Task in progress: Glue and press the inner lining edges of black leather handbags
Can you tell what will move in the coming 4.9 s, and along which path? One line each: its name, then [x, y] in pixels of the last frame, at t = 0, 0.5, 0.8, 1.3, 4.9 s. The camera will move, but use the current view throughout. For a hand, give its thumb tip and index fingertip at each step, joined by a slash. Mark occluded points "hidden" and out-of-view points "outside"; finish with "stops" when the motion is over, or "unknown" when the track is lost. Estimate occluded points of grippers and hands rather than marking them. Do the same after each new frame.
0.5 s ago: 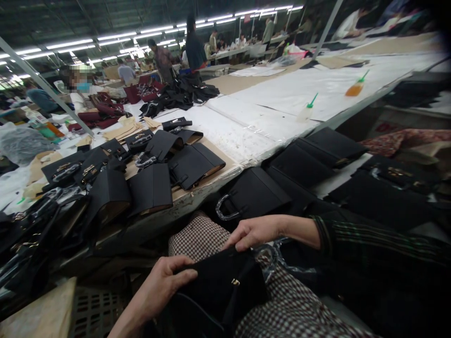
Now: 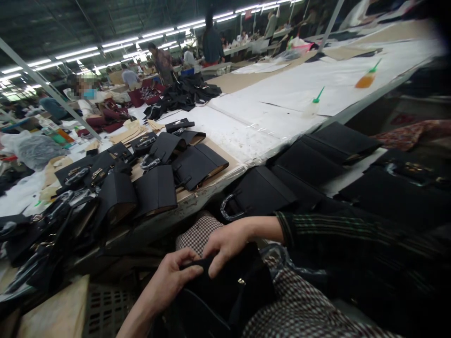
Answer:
black leather handbag with gold clasp: [224, 291] [217, 287] [215, 290] [206, 288] [195, 299]
left hand: [202, 270]/[201, 268] [183, 271]/[184, 277] [181, 272]/[180, 283] [180, 278]/[188, 285] unknown
right hand: [217, 278]/[211, 274] [201, 267]/[193, 266] [186, 276]/[188, 275] [195, 276]/[199, 276] [190, 245]/[192, 241]

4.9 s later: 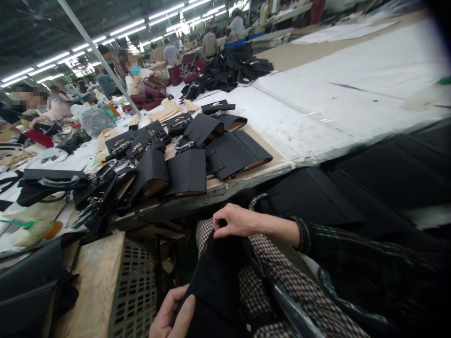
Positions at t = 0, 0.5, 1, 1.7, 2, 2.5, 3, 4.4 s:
black leather handbag with gold clasp: [217, 291] [217, 290] [218, 294] [217, 297] [218, 298] [218, 293] [218, 286] [231, 288]
right hand: [217, 237]/[219, 233] [219, 237]/[220, 235] [219, 237]/[222, 236] [219, 236]/[221, 235] [218, 238]/[220, 238] [219, 239]/[220, 239] [220, 242]/[221, 241] [264, 291]/[252, 234]

